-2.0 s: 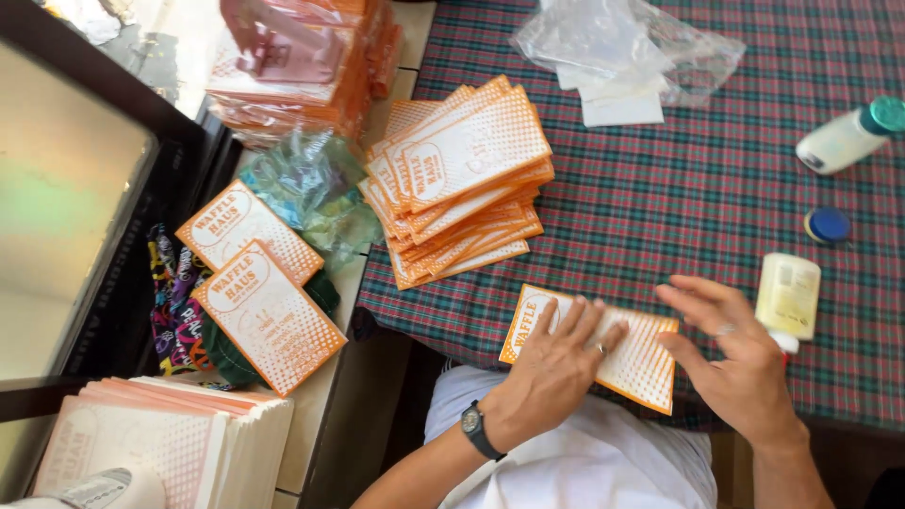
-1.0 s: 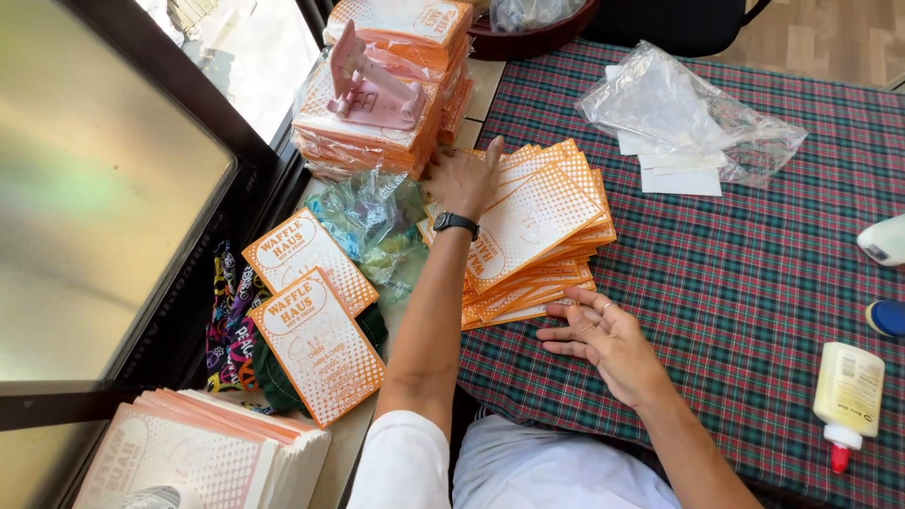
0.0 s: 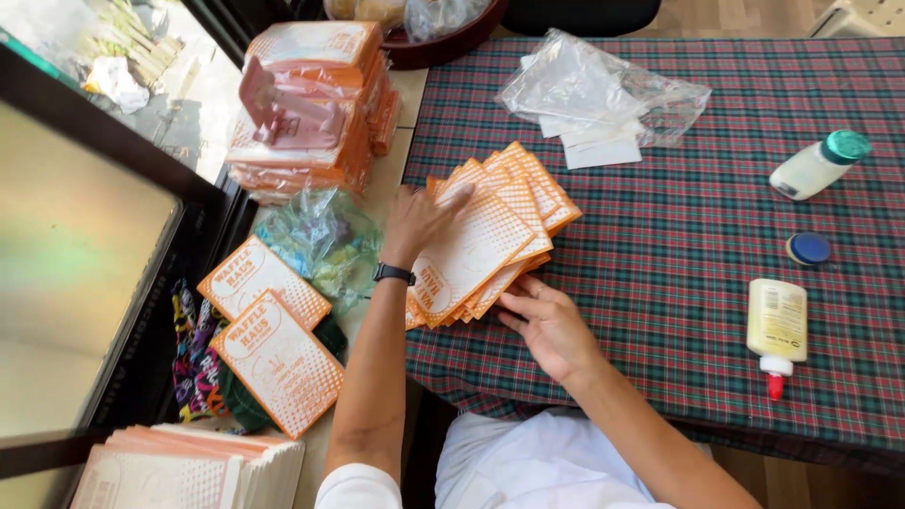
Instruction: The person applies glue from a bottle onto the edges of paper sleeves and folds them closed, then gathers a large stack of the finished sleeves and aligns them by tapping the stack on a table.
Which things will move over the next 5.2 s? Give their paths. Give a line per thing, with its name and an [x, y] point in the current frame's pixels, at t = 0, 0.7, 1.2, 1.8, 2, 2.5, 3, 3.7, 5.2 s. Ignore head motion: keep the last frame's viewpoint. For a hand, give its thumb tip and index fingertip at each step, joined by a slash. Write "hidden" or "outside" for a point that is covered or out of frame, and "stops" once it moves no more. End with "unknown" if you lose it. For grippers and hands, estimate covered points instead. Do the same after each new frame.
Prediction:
stack of orange and white paper sleeves: [484, 238] [509, 254] [650, 200] [694, 254] [701, 268] [682, 282] [683, 279] [686, 259] [645, 280]
orange and white paper sleeve: [471, 252] [480, 290] [589, 280] hidden hidden hidden hidden hidden hidden
left hand: [478, 195]/[434, 207] [499, 258]/[470, 227] [578, 260]/[542, 199] [588, 313]/[570, 197] [529, 266]/[501, 208] [499, 261]/[468, 218] [506, 251]/[481, 240] [572, 207]/[614, 208] [618, 318]/[581, 229]
right hand: [498, 292]/[504, 266] [548, 284]/[535, 277] [629, 313]/[644, 215] [700, 276]/[755, 219] [726, 282]/[774, 230] [692, 297]/[732, 245] [690, 296]/[727, 249] [689, 281]/[731, 228] [659, 367]/[692, 242]

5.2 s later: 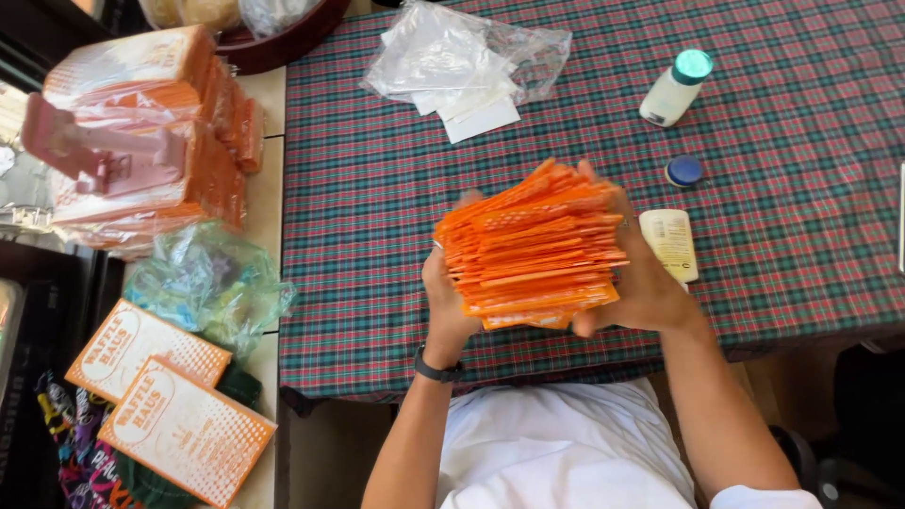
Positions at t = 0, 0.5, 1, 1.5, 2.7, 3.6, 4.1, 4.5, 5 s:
stack of orange and white paper sleeves: [533, 247] [543, 246] [556, 246] [533, 252] [527, 274] [520, 260] [510, 263] [507, 265] [537, 275]
glue bottle with red nozzle: [670, 247] [665, 252] [701, 256] stops
left hand: [521, 291]/[462, 210] [523, 307]/[460, 198] [544, 298]/[477, 197] [549, 321]/[429, 207] [536, 314]/[431, 206] [551, 342]/[410, 213] [548, 339]/[442, 200] [549, 328]/[436, 196] [544, 296]/[463, 198]
right hand: [556, 336]/[561, 201] [651, 260]/[675, 216] [674, 228]/[673, 154] [677, 390]/[644, 125] [716, 278]/[559, 150] [565, 335]/[552, 149] [532, 408]/[483, 196] [526, 418]/[490, 207] [677, 310]/[567, 159]

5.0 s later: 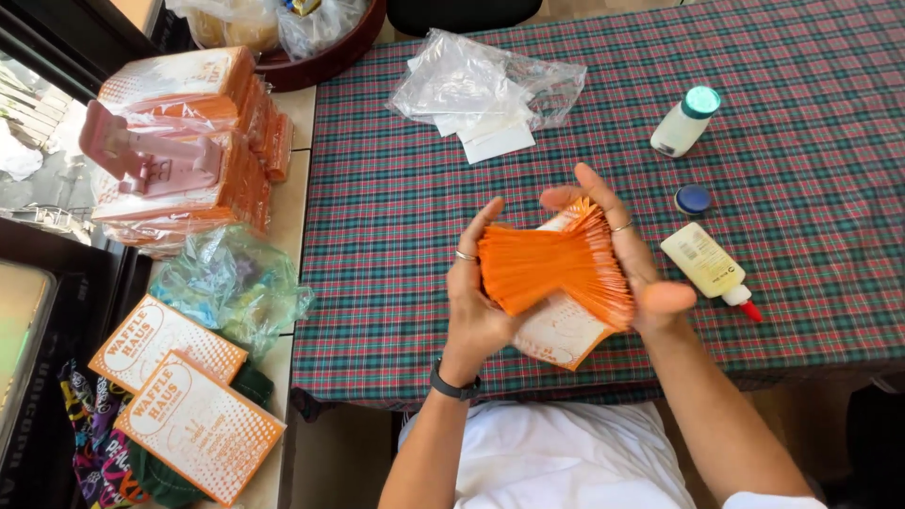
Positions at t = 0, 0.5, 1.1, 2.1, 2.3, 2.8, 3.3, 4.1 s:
stack of orange and white paper sleeves: [557, 274] [554, 288] [558, 274] [555, 260] [562, 263] [577, 246] [579, 251] [570, 268]
left hand: [563, 295]/[490, 200] [550, 291]/[506, 232] [544, 282]/[486, 197] [566, 331]/[456, 215] [578, 324]/[453, 216] [578, 317]/[497, 214] [578, 311]/[481, 212] [558, 289]/[489, 203]
right hand: [692, 308]/[589, 169] [588, 295]/[598, 221] [563, 319]/[593, 176] [589, 327]/[572, 182] [617, 339]/[589, 177] [502, 408]/[515, 218] [522, 424]/[506, 221] [696, 328]/[604, 168]

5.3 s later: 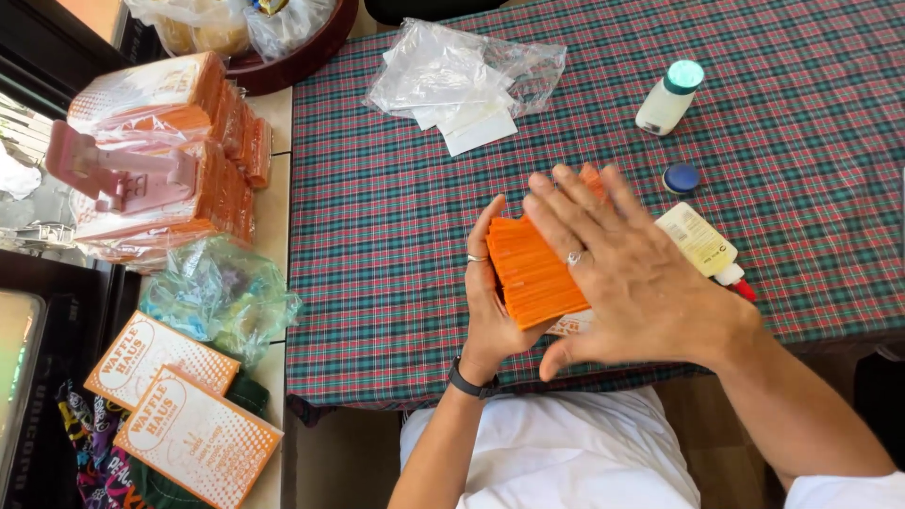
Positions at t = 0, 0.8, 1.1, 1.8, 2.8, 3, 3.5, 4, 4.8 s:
stack of orange and white paper sleeves: [549, 262] [564, 267] [566, 274] [554, 274] [573, 239] [576, 257] [598, 288] [605, 296] [591, 273]
left hand: [564, 303]/[491, 203] [567, 293]/[504, 203] [574, 292]/[509, 201] [541, 282]/[501, 234] [574, 288]/[486, 200] [573, 288]/[511, 205] [632, 388]/[553, 203] [562, 303]/[550, 291] [610, 310]/[569, 273]
right hand: [544, 396]/[532, 188] [713, 303]/[588, 156] [593, 309]/[599, 197] [593, 336]/[600, 147] [574, 315]/[623, 174] [590, 280]/[622, 212] [599, 275]/[601, 248] [596, 277]/[590, 245] [600, 292]/[596, 251]

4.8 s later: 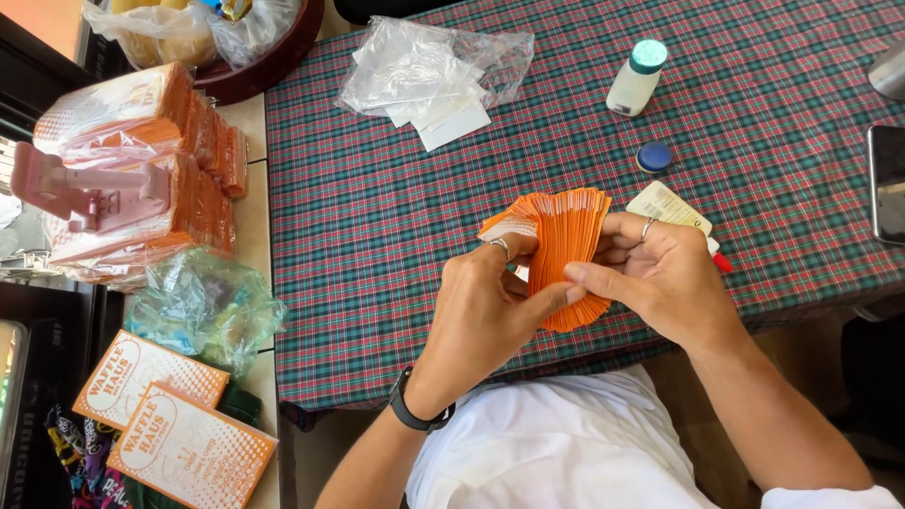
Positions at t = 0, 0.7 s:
left hand: [581, 288]/[540, 256] [557, 286]/[529, 246]

